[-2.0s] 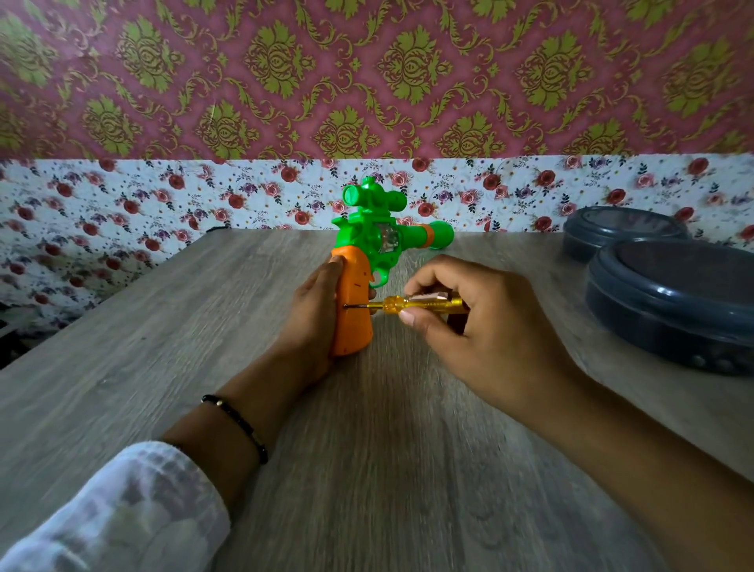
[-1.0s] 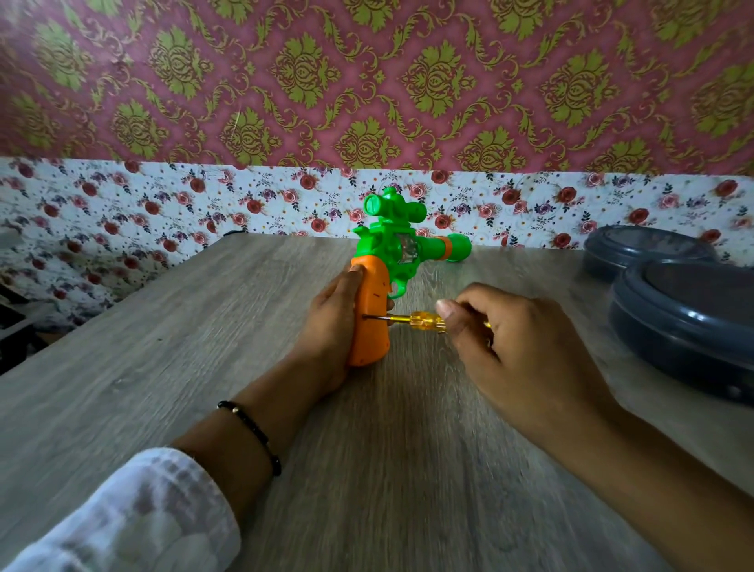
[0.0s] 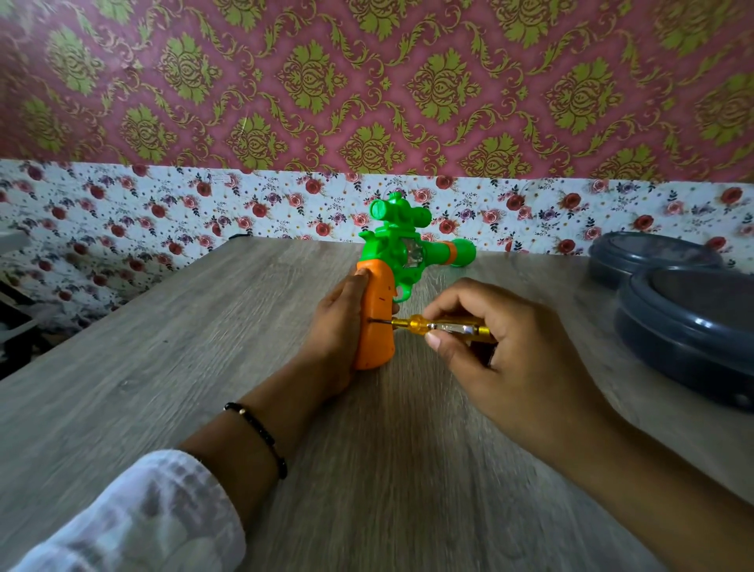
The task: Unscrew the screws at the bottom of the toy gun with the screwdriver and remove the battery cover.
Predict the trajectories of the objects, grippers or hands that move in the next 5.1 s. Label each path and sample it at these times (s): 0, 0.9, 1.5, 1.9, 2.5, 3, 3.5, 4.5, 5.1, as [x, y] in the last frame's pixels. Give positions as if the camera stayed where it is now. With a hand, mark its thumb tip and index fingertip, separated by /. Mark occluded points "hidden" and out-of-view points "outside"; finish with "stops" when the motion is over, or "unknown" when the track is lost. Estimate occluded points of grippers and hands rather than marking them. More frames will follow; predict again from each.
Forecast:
yellow screwdriver: [434, 327] [432, 330] [434, 332] [427, 335] [439, 332] [438, 327] [439, 315] [374, 315] [376, 325]
left hand: [362, 267]/[378, 275] [359, 268]/[379, 278] [357, 269]/[374, 279] [359, 269]/[378, 276] [363, 268]/[379, 278] [362, 268]/[380, 278] [368, 268]/[387, 278] [359, 274]/[387, 284] [364, 279]/[393, 291]
right hand: [422, 331]/[422, 326] [432, 320]/[433, 335] [428, 332]/[430, 337] [422, 319]/[437, 348] [420, 346]/[414, 326] [423, 329]/[423, 329] [426, 322]/[425, 317] [362, 300]/[377, 290] [373, 360]/[388, 338]

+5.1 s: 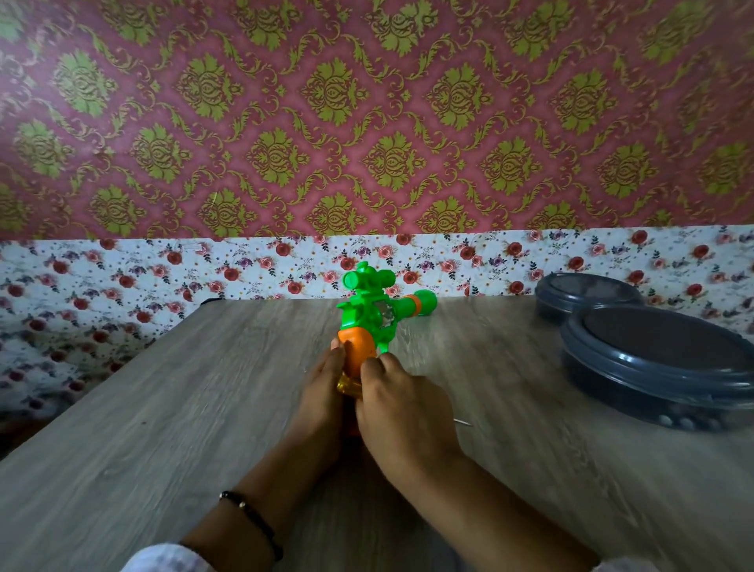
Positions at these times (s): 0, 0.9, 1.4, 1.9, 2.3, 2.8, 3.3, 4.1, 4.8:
green and orange toy gun: [370, 322] [365, 325] [365, 326] [365, 324] [364, 326] [354, 334] [350, 340] [376, 333] [367, 334]
yellow screwdriver: [352, 387] [365, 387] [370, 383] [356, 394] [447, 373] [437, 388] [457, 363] [397, 384] [471, 373]
orange battery cover: [364, 397] [364, 397] [364, 397] [364, 397] [364, 397] [364, 397] [364, 397] [387, 392] [456, 391]
left hand: [338, 342]/[365, 350] [342, 344]/[374, 355] [345, 344]/[378, 356] [343, 343]/[378, 360] [361, 343]/[361, 337] [370, 363]/[351, 347] [375, 376]/[360, 362] [335, 328]/[409, 357] [331, 332]/[372, 334]
right hand: [352, 420]/[364, 398] [357, 375]/[361, 365] [358, 374]/[365, 375] [363, 405]/[369, 391] [439, 383]/[453, 389] [438, 397]/[444, 403] [443, 365]/[460, 380] [360, 401]/[400, 390] [454, 379]/[482, 377]

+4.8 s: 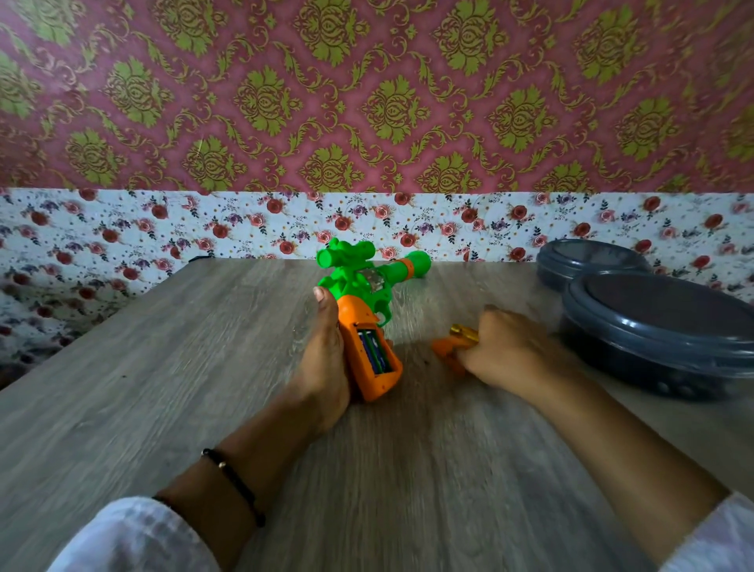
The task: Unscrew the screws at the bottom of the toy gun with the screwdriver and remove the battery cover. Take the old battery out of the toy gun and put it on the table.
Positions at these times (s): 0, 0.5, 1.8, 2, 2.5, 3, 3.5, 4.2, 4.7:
green and orange toy gun: [358, 292] [354, 292] [351, 291] [350, 291] [360, 289] [365, 289] [372, 286] [368, 286] [362, 291]
yellow screwdriver: [467, 335] [440, 274] [400, 287] [395, 293] [405, 273] [405, 274] [417, 275] [415, 271] [434, 287]
blue AA battery: [381, 351] [381, 351] [381, 351] [381, 351] [381, 351] [381, 351] [381, 351] [381, 351] [367, 339]
left hand: [319, 288]/[364, 294] [322, 288]/[378, 315] [325, 290]/[381, 295] [322, 289]/[380, 299] [373, 310]/[370, 300] [371, 305]/[362, 288] [379, 307]/[373, 284] [364, 300]/[364, 286] [363, 321]/[357, 306]
right hand: [448, 342]/[478, 340] [433, 224]/[413, 277] [370, 301]/[371, 305] [362, 302]/[368, 308] [376, 283]/[387, 307] [378, 285]/[385, 300] [394, 291]/[396, 297] [391, 280]/[393, 285] [397, 287]/[394, 294]

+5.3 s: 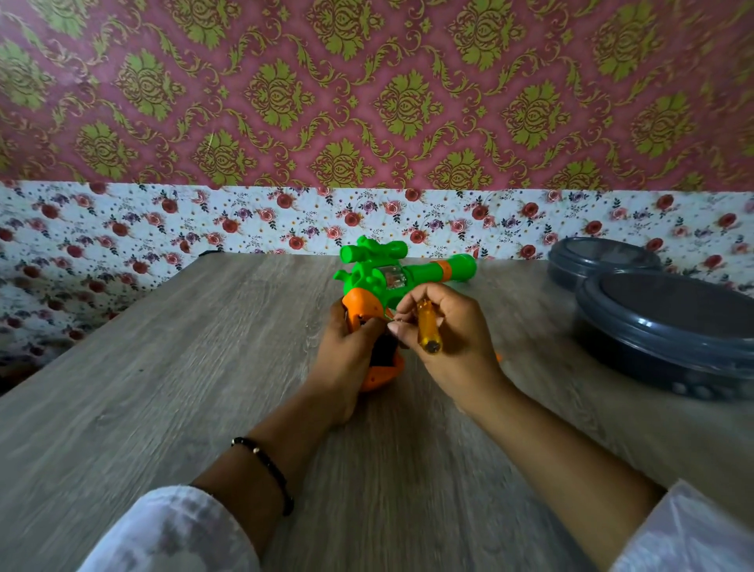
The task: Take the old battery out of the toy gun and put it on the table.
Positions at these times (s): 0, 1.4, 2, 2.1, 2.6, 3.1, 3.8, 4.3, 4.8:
yellow screwdriver: [426, 321] [436, 311] [418, 295] [414, 298] [417, 287] [426, 270] [425, 335] [505, 294] [524, 319]
blue AA battery: [390, 336] [516, 379] stops
blue AA battery: [378, 349] [378, 349] [378, 349] [378, 349] [378, 349] [378, 349] [382, 350] [474, 322] [507, 371]
left hand: [382, 319]/[373, 307] [363, 280]/[377, 300] [359, 283]/[388, 301] [352, 287]/[386, 300] [355, 292]/[386, 301] [362, 293]/[381, 292] [387, 315]/[383, 293] [360, 291]/[370, 291] [362, 294]/[366, 289]
right hand: [386, 327]/[397, 313] [392, 313]/[394, 315] [381, 298]/[399, 335] [379, 300]/[396, 335] [381, 291]/[414, 327] [397, 273]/[406, 307] [384, 345]/[379, 326] [457, 306]/[474, 308] [503, 348]/[526, 368]

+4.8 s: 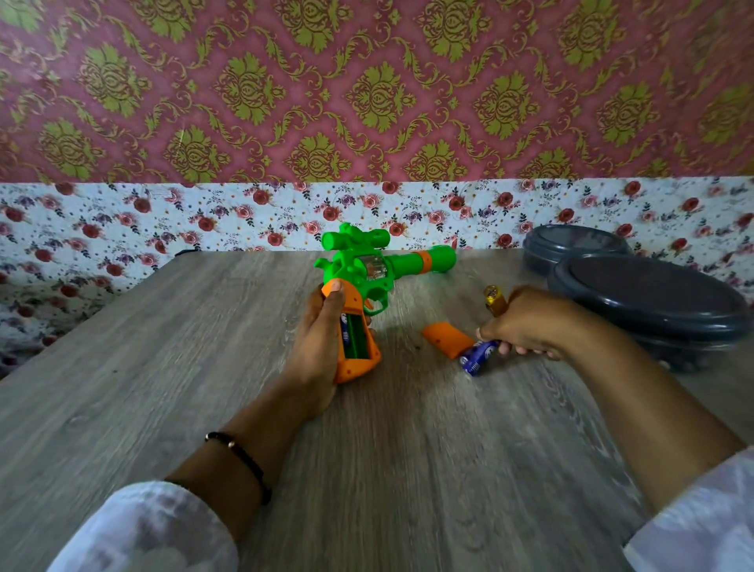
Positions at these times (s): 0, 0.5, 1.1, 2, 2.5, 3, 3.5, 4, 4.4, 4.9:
yellow screwdriver: [496, 303] [503, 292] [403, 317] [402, 313] [398, 299] [408, 270] [430, 296] [402, 323] [497, 264] [548, 316]
blue AA battery: [348, 336] [348, 336] [348, 336] [348, 336] [348, 336] [355, 337] [354, 336] [356, 334] [440, 291] [496, 360]
left hand: [337, 285]/[341, 280] [335, 286]/[351, 290] [325, 278]/[364, 288] [329, 281]/[382, 318] [329, 278]/[384, 287] [345, 289]/[357, 283] [360, 304]/[356, 295] [360, 304]/[356, 293] [348, 293]/[350, 287] [362, 300]/[355, 298]
right hand: [477, 333]/[498, 350] [485, 307]/[490, 315] [360, 310]/[355, 297] [361, 315]/[363, 314] [358, 306]/[356, 303] [372, 285]/[370, 291] [388, 298]/[382, 286] [357, 332]/[357, 311] [438, 277]/[445, 265] [492, 340]/[511, 338]

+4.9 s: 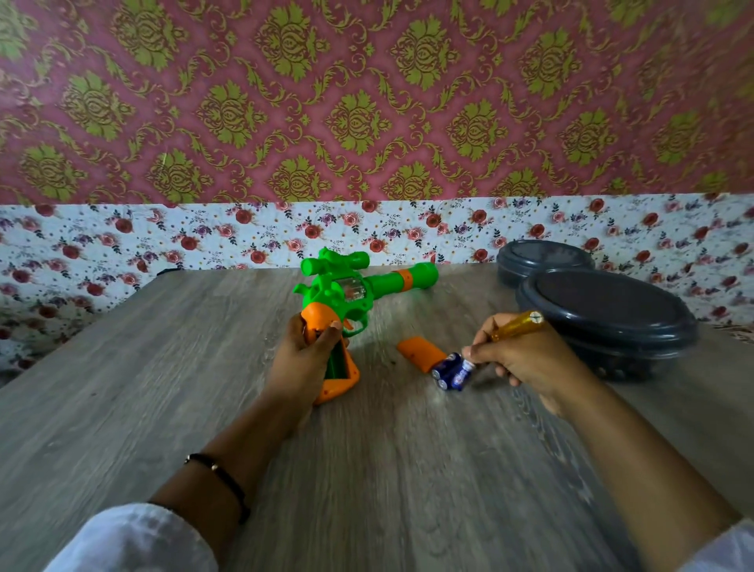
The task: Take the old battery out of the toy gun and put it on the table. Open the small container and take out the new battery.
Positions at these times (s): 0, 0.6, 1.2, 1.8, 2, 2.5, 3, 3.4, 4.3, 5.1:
green and orange toy gun: [338, 298] [335, 301] [326, 309] stops
yellow screwdriver: [509, 330] [491, 335] [398, 430] stops
small round gray lidded container: [543, 261] [543, 261] [543, 261] [543, 261] [543, 261] [543, 261] [547, 264] [519, 277] [495, 298] [483, 298]
left hand: [338, 318]/[331, 316] [350, 321]/[323, 320] [335, 329]/[305, 338] [333, 340]/[288, 318] [362, 322]/[308, 291] [533, 290]/[514, 243] [529, 289]/[536, 254] [514, 312]/[506, 265] [471, 342]/[443, 269] [452, 329]/[429, 264]
right hand: [461, 353]/[477, 352] [476, 337]/[468, 332] [399, 389]/[360, 381] [460, 337]/[458, 329] [519, 323]/[519, 291] [587, 315]/[580, 288] [580, 318]/[579, 282] [558, 334]/[563, 308] [486, 329]/[487, 300] [466, 331]/[474, 308]

